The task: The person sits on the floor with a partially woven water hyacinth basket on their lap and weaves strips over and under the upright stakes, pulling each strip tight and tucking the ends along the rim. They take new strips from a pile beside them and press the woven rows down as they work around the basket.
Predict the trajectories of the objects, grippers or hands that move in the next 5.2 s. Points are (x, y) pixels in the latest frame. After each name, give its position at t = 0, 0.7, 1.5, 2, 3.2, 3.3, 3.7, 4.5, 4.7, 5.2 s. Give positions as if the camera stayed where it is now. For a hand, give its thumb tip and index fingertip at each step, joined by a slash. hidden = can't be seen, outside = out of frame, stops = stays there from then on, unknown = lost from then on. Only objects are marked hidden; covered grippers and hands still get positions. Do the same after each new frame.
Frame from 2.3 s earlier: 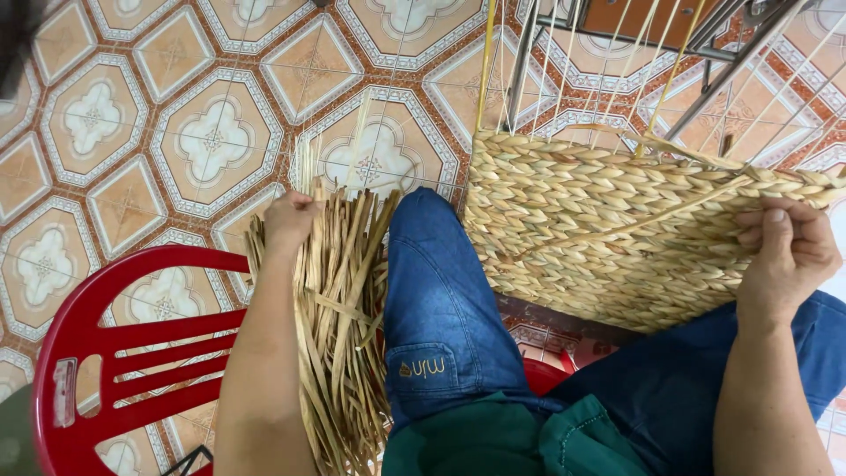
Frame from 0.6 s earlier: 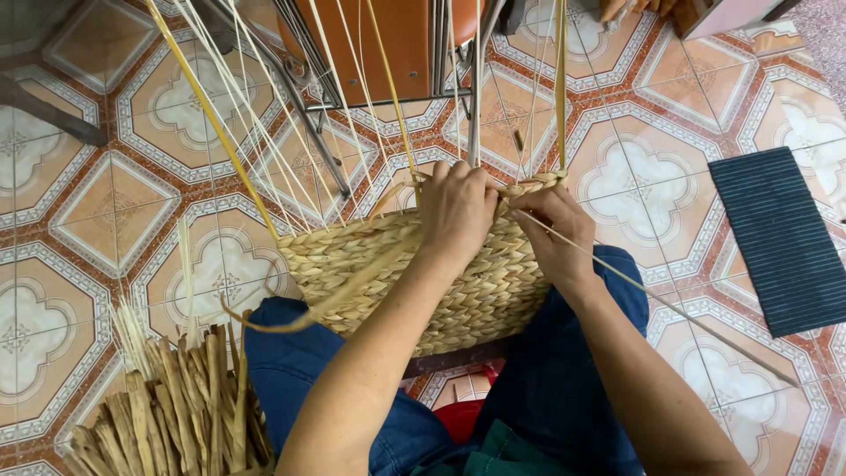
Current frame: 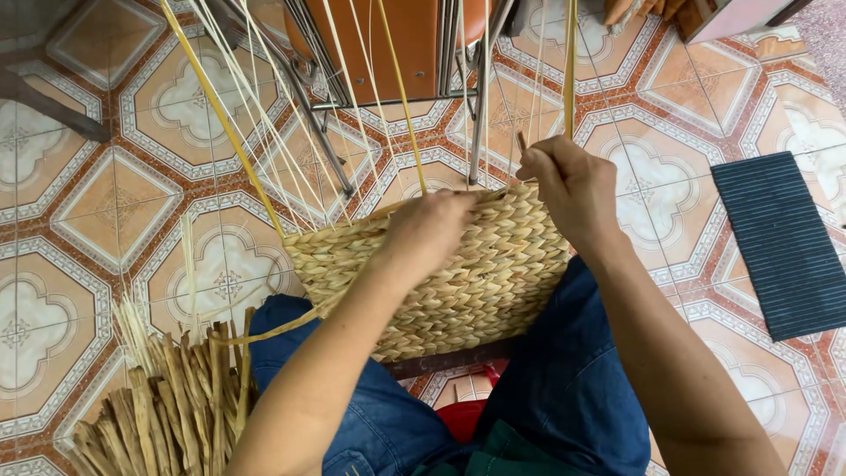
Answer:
dried water hyacinth strip: (311, 317) (450, 72) (385, 174) (331, 187) (346, 215) (345, 216) (327, 227) (339, 234) (330, 254) (310, 185)
thin dried water hyacinth strip: (390, 209) (351, 270) (359, 295) hidden hidden hidden hidden (432, 120) (377, 169) hidden
left hand: (466, 223)/(470, 213) (490, 166)/(488, 173) (475, 216)/(471, 188) (468, 201)/(456, 186) (476, 220)/(444, 202) (474, 221)/(450, 198) (445, 203)/(435, 203) (454, 166)/(454, 183) (404, 153)/(443, 157) (424, 205)/(413, 198)
right hand: (513, 169)/(514, 165) (502, 179)/(500, 172) (494, 175)/(502, 169) (474, 188)/(474, 174) (470, 180)/(482, 173) (471, 180)/(481, 170) (460, 200)/(456, 177) (465, 175)/(461, 174) (457, 182)/(455, 179) (454, 186)/(459, 177)

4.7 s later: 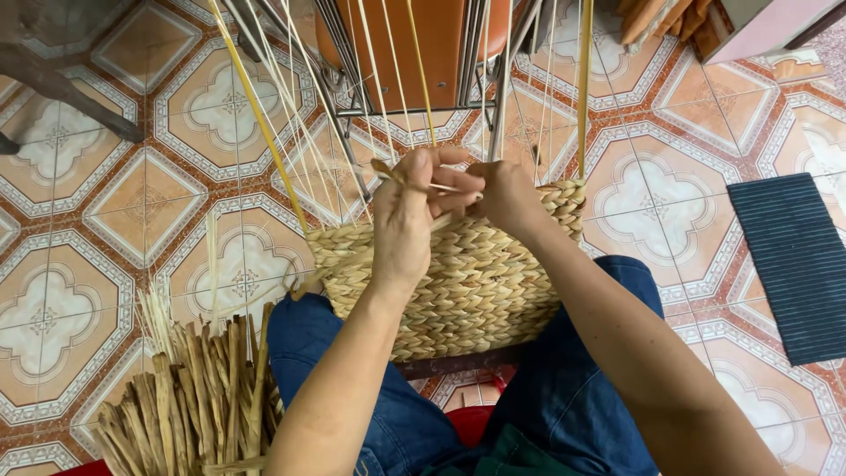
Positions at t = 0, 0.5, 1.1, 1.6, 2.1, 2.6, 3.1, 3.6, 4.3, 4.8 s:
dried water hyacinth strip: (344, 257) (328, 189) (321, 188) (356, 99) (402, 42) (391, 135) (331, 239) (344, 228) (415, 202) (326, 235)
thin dried water hyacinth strip: (397, 173) hidden hidden (323, 188) (372, 216) (420, 243) (420, 243) hidden hidden (364, 158)
left hand: (422, 159)/(458, 164) (436, 212)/(427, 204) (445, 215)/(436, 196) (451, 222)/(440, 203) (439, 175)/(430, 151) (402, 206)/(408, 209) (283, 246)/(297, 242) (453, 226)/(433, 199) (409, 216)/(389, 212) (433, 188)/(430, 191)
right hand: (469, 190)/(467, 187) (466, 193)/(472, 186) (477, 182)/(477, 174) (458, 191)/(461, 180) (453, 176)/(459, 173) (469, 175)/(457, 166) (470, 180)/(470, 161) (470, 177)/(468, 165) (443, 195)/(436, 187) (445, 192)/(444, 180)

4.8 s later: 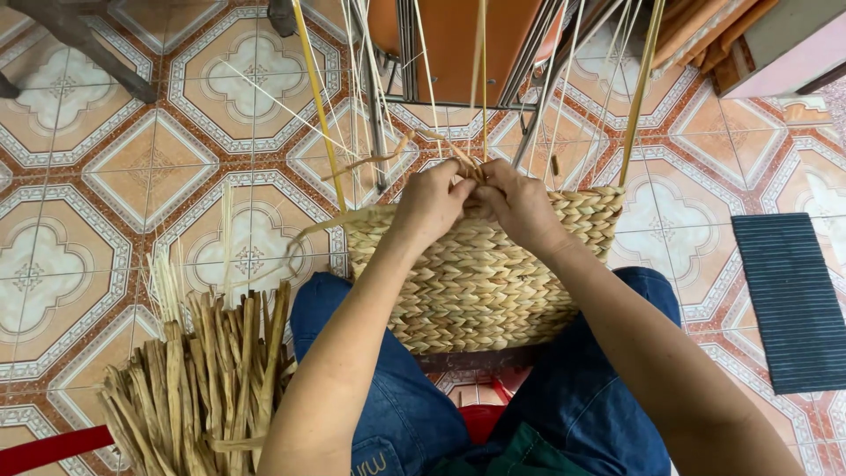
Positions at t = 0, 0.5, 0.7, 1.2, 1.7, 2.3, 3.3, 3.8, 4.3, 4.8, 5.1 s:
woven water hyacinth panel on yellow frame: (480, 268) (482, 264) (481, 263) (487, 260) (494, 256) (487, 264) (492, 261) (489, 267) stops
dried water hyacinth strip: (350, 217) (373, 196) (357, 256) (454, 213) (440, 229) (448, 231) (448, 231) hidden hidden hidden hidden
dried water hyacinth strip: hidden hidden hidden hidden hidden hidden (59, 224) (325, 260) (320, 233) (324, 243) (297, 182)
thin dried water hyacinth strip: (403, 143) (447, 147) (406, 140) (389, 181) (378, 208) (378, 210) (378, 210) (364, 218) (358, 213) (331, 218) (352, 173)
left hand: (471, 182)/(465, 186) (463, 171)/(463, 177) (459, 166)/(475, 147) (448, 201)/(438, 200) (236, 255)/(232, 247) (200, 309)/(201, 310) (173, 309)/(132, 261) (473, 202)/(471, 197) (479, 208)/(467, 203) (440, 220)/(445, 207) (441, 198)/(421, 187)
right hand: (482, 188)/(482, 176) (479, 180)/(473, 181) (477, 186)/(476, 182) (471, 186)/(477, 181) (473, 180)/(477, 171) (519, 251)/(512, 244) (523, 213)/(521, 197) (502, 209)/(507, 205) (490, 204)/(491, 195) (484, 184)/(487, 178) (458, 197)/(460, 190)

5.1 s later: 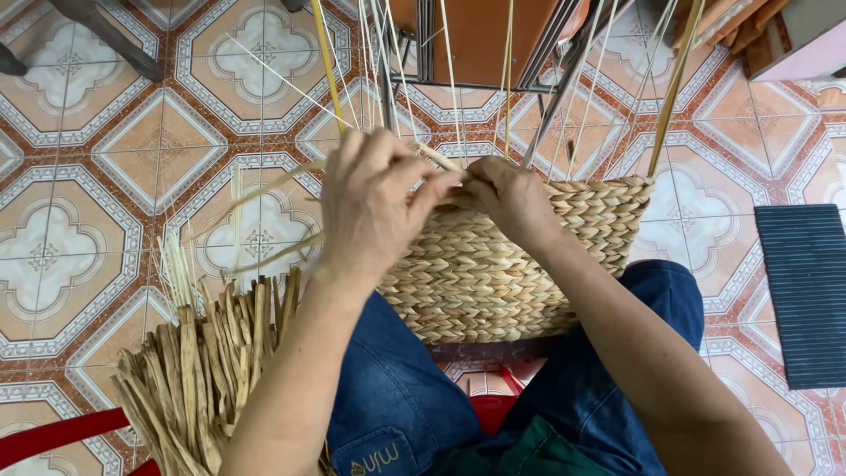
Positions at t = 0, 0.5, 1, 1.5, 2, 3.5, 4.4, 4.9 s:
dried water hyacinth strip: (304, 169) (334, 246) (331, 254) (317, 230) (327, 174) (336, 216) (423, 83) (299, 161)
thin dried water hyacinth strip: (360, 160) (412, 53) (352, 184) (315, 177) (277, 170) (334, 279) (319, 220) (320, 262)
left hand: (452, 187)/(431, 176) (448, 128)/(476, 135) (445, 197)/(426, 180) (433, 200)/(430, 182) (431, 175)/(424, 177) (431, 213)/(420, 190) (427, 166)/(435, 170) (412, 196)/(406, 178)
right hand: (468, 187)/(470, 179) (480, 175)/(474, 173) (470, 178)/(476, 168) (449, 198)/(446, 182) (460, 183)/(463, 175) (450, 178)/(457, 168) (442, 181)/(445, 179) (436, 193)/(430, 180)

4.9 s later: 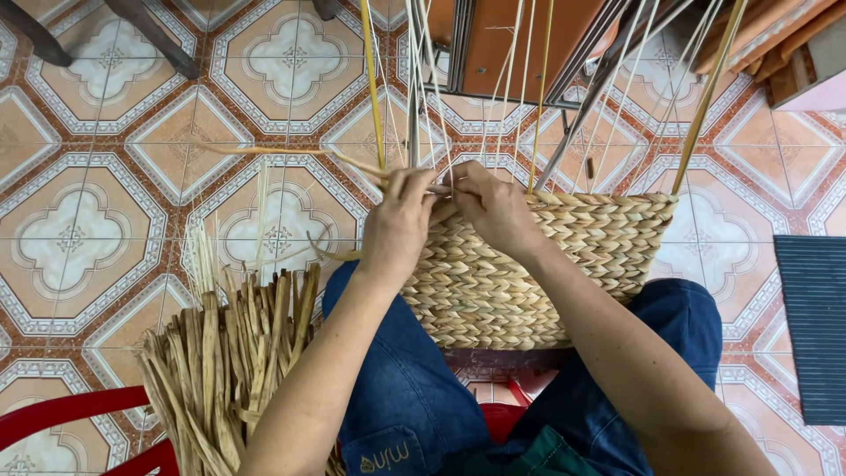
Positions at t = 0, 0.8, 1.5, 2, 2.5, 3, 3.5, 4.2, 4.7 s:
dried water hyacinth strip: (330, 155) (308, 185) (356, 150) (210, 85) (300, 244) (325, 218) (393, 96) (332, 187) (337, 218)
thin dried water hyacinth strip: (341, 255) (329, 254) (317, 252) (300, 259) hidden hidden hidden hidden hidden
left hand: (437, 195)/(432, 177) (418, 209)/(415, 206) (427, 159)/(440, 178) (367, 140)/(409, 118) (400, 214)/(389, 210) (421, 214)/(413, 193) (418, 201)/(422, 189) (400, 200)/(381, 170) (403, 226)/(409, 199)
right hand: (460, 194)/(455, 181) (431, 207)/(432, 187) (453, 180)/(450, 177) (443, 184)/(441, 178) (443, 185)/(452, 177) (440, 194)/(441, 177) (435, 186)/(441, 178) (429, 198)/(430, 181) (430, 184)/(439, 170)

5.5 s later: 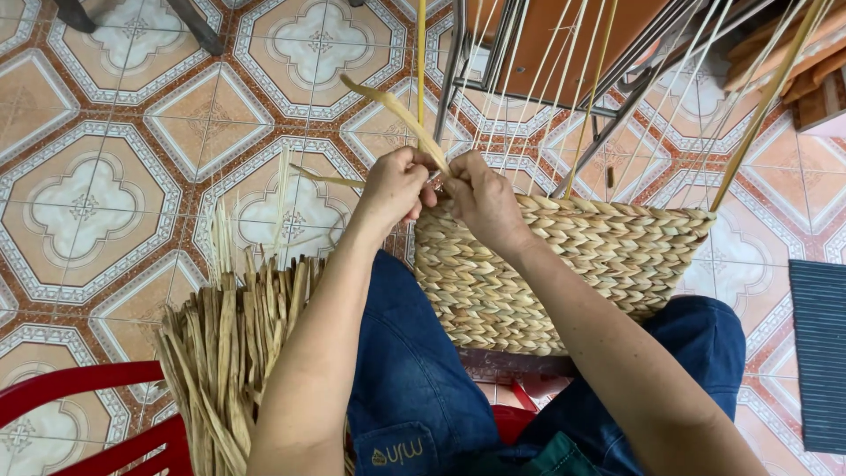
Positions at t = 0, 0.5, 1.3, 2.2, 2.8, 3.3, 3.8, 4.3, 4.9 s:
woven water hyacinth panel on yellow frame: (551, 274) (547, 276) (545, 276) (546, 277) (547, 277) (555, 278) (543, 280) (535, 275) (530, 269)
dried water hyacinth strip: (403, 112) (363, 231) (341, 220) (412, 118) (412, 213) hidden hidden hidden hidden
left hand: (423, 169)/(436, 168) (387, 142)/(409, 171) (433, 223)/(407, 200) (407, 170)/(419, 164) (401, 172)/(412, 177) (396, 200)/(411, 198) (411, 207)/(418, 201) (407, 204)/(414, 198) (406, 201)/(410, 188)
right hand: (452, 184)/(456, 180) (457, 177)/(452, 173) (435, 181)/(442, 170) (428, 178)/(437, 171) (422, 183)/(424, 181) (734, 265)/(752, 249) (674, 291)/(688, 275) (508, 359)/(500, 362) (531, 348)/(526, 342)

